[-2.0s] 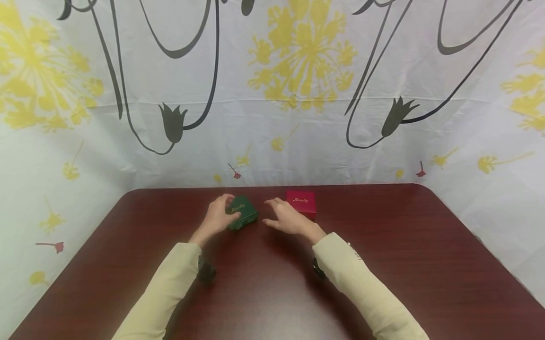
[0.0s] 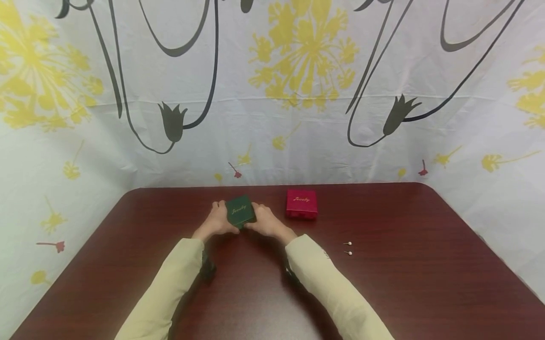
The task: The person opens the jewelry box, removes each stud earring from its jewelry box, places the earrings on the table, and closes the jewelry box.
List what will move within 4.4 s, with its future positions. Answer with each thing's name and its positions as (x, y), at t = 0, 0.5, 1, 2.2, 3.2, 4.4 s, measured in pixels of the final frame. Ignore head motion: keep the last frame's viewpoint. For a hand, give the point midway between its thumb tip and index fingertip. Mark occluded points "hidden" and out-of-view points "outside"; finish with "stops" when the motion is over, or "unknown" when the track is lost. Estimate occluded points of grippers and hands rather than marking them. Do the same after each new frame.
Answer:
green jewelry box lid: (240, 210) (250, 215) (268, 225) (289, 254) (292, 267) (289, 263)
green jewelry box base: (241, 223) (252, 229) (269, 241) (289, 274) (291, 288) (288, 284)
left hand: (236, 216) (248, 221) (267, 231) (289, 260) (284, 272) (280, 267)
right hand: (252, 215) (264, 218) (278, 228) (296, 260) (300, 273) (294, 269)

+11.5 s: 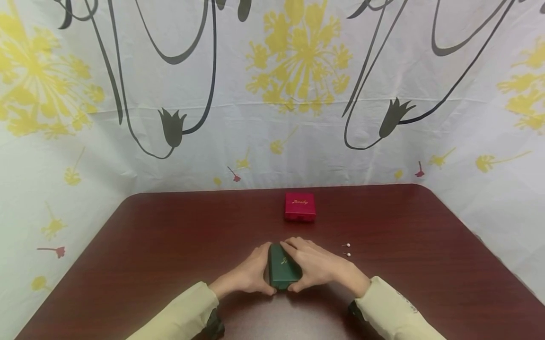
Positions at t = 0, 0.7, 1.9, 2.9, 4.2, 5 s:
green jewelry box lid: (286, 263) (290, 261) hidden (306, 242) (338, 205) (335, 207)
green jewelry box base: (284, 284) (291, 285) (291, 283) (290, 267) stops
right hand: (289, 266) (305, 265) unknown

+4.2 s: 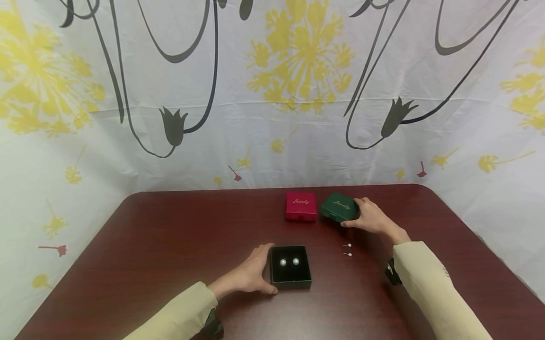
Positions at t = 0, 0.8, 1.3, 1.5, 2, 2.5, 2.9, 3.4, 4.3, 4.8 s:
right hand: (353, 211) (347, 214) (347, 213) (347, 213) (349, 209) (338, 215) (322, 231) (310, 244) (301, 262) (301, 264)

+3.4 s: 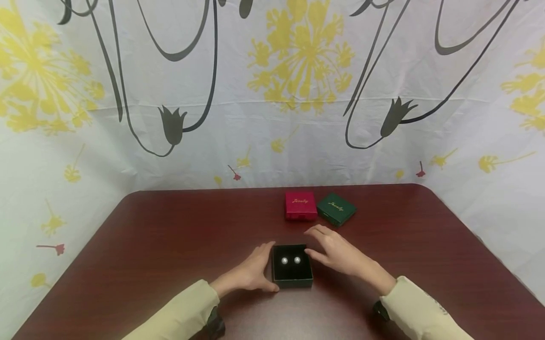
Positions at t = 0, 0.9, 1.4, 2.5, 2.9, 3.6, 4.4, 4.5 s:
pearl stud earring: (297, 260) (297, 260) (297, 260) (298, 260) (302, 257) (321, 243) (336, 247) (337, 247)
right hand: (310, 243) (300, 261) (301, 263) (302, 262) (305, 259) (325, 247) (340, 249) (342, 250)

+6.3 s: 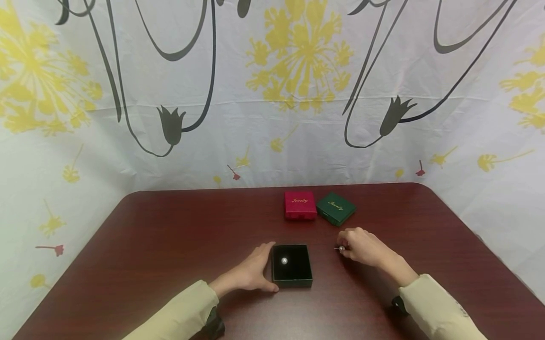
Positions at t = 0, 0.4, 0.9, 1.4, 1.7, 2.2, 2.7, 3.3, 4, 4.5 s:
right hand: (346, 249) (337, 243) (321, 244) (307, 248) (300, 251) (292, 257) (290, 261) (287, 263) (288, 264) (293, 259)

